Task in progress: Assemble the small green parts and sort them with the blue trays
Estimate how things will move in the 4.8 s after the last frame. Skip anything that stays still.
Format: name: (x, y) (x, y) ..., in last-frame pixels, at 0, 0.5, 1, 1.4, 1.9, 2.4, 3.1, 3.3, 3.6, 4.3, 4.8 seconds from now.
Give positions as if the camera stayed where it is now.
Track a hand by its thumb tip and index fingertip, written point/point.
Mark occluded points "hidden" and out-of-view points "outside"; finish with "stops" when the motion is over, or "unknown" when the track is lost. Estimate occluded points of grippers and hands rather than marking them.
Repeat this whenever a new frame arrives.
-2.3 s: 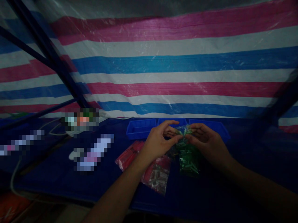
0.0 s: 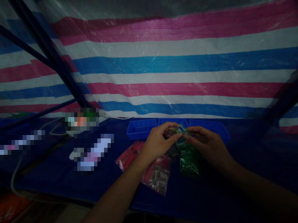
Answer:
small clear packet of green parts: (181, 131) (183, 128) (182, 131) (183, 134) (176, 126) (172, 128) stops
small clear packet of dark parts: hidden hidden hidden hidden hidden hidden (170, 143) (170, 140) (173, 138) (181, 133) (181, 133)
left hand: (182, 136)/(181, 127) (186, 139)/(185, 128) (181, 134)/(178, 126) (180, 136)/(180, 133) (166, 128)/(171, 126) (182, 153)/(180, 143) (172, 149)/(179, 142) (173, 147)/(177, 139) (172, 143)/(177, 137) (183, 137)/(180, 128) (182, 137)/(183, 132)
right hand: (186, 137)/(186, 132) (186, 138)/(187, 131) (186, 136)/(190, 126) (188, 136)/(188, 133) (186, 129)/(181, 124) (184, 139)/(179, 132) (184, 145)/(180, 139) (184, 144)/(181, 139) (185, 144)/(180, 140) (184, 141)/(184, 136) (185, 140)/(185, 134)

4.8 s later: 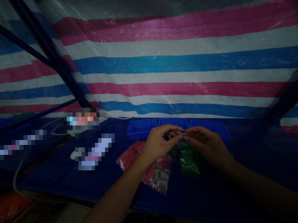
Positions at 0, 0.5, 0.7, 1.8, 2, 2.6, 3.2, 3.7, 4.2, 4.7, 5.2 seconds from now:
left hand: (183, 137)/(184, 132) (179, 132)/(179, 127) (186, 138)/(187, 137) (179, 142)/(183, 140) (180, 137)/(182, 131) (178, 135)/(179, 132) (180, 137)/(180, 132) (175, 136)/(176, 133) (173, 136)/(175, 128) (169, 137)/(171, 137) (173, 136)/(173, 134)
right hand: (186, 139)/(185, 134) (189, 133)/(191, 130) (189, 136)/(189, 133) (186, 139)/(185, 134) (188, 136)/(189, 133) (186, 140)/(185, 134) (187, 139)/(187, 133) (185, 137)/(185, 127) (187, 128)/(188, 123) (195, 130)/(194, 127) (176, 154)/(171, 154)

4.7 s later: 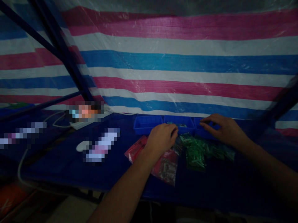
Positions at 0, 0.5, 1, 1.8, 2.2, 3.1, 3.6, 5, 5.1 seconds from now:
small clear packet of dark parts: hidden hidden hidden (187, 135) (189, 133) (189, 131) stops
left hand: (177, 132)/(178, 132) (181, 131)/(180, 130) (183, 134)/(183, 133) (186, 133)/(188, 129) (189, 137)/(191, 133) (191, 133)/(190, 132) (190, 132)/(191, 130) (188, 136)/(189, 133) (188, 135)/(188, 132)
right hand: (202, 126)/(200, 124) (183, 148)/(179, 148) (183, 148)/(179, 145) (189, 140)/(186, 137) (192, 135)/(191, 131) (191, 138)/(191, 130) (192, 136)/(192, 129) stops

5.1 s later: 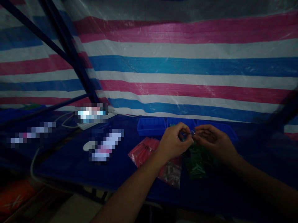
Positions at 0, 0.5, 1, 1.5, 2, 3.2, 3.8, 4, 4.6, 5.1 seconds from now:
small clear packet of dark parts: (192, 133) (193, 133) (195, 132) (205, 129) hidden hidden hidden hidden hidden hidden
small clear packet of green parts: hidden hidden hidden hidden hidden (196, 133) (197, 130) (195, 131) (190, 129) (188, 125)
left hand: (191, 137)/(191, 135) (198, 137)/(196, 130) (192, 134)/(193, 132) (194, 145)/(191, 139) (185, 141)/(188, 140) (197, 135)/(199, 127) (193, 135)/(195, 133) (196, 134)/(196, 130) (188, 131)/(191, 127) (193, 129)/(192, 127)
right hand: (195, 138)/(196, 131) (195, 140)/(196, 132) (199, 135)/(199, 130) (206, 129)/(209, 131) (205, 129)/(204, 121) (198, 136)/(198, 133) (199, 135)/(203, 126) (199, 136)/(198, 131) (200, 134)/(195, 130) (198, 140)/(191, 131)

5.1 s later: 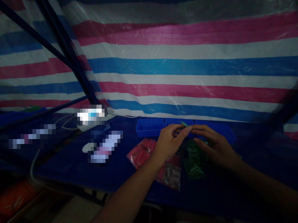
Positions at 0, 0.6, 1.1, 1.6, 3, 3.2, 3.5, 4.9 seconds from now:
small clear packet of green parts: (185, 126) (190, 132) (191, 132) (193, 129) (192, 133) (193, 134) (197, 131) hidden
left hand: (190, 130)/(190, 128) (189, 136)/(191, 133) (192, 139)/(191, 133) (196, 141)/(194, 131) (193, 136)/(193, 136) (194, 137)/(194, 138) (194, 138)/(192, 135) (182, 135)/(189, 130)
right hand: (195, 141)/(188, 132) (196, 136)/(197, 126) (195, 137)/(196, 131) (196, 135)/(198, 130) (194, 138)/(195, 133) (195, 139)/(196, 135) (199, 133)/(201, 129) (197, 136)/(192, 130)

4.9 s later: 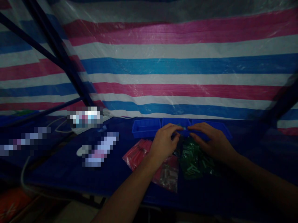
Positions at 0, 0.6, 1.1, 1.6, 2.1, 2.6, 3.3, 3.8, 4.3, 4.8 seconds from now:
small clear packet of dark parts: (183, 129) (185, 130) (186, 132) (190, 136) (187, 134) (187, 134) (185, 131) (185, 133) (188, 135) (189, 132)
left hand: (178, 135)/(185, 130) (183, 132)/(186, 127) (185, 136)/(188, 130) (189, 141)/(192, 136) (187, 138)/(189, 136) (188, 137)/(189, 136) (182, 131)/(181, 126) (185, 135)/(183, 129) (186, 137)/(191, 130) (188, 138)/(188, 130)
right hand: (193, 136)/(187, 129) (191, 135)/(190, 129) (190, 137)/(190, 130) (190, 139)/(192, 134) (190, 137)/(190, 135) (189, 139)/(189, 134) (191, 135)/(192, 131) (190, 137)/(190, 133) (190, 139)/(190, 133) (190, 138)/(190, 130)

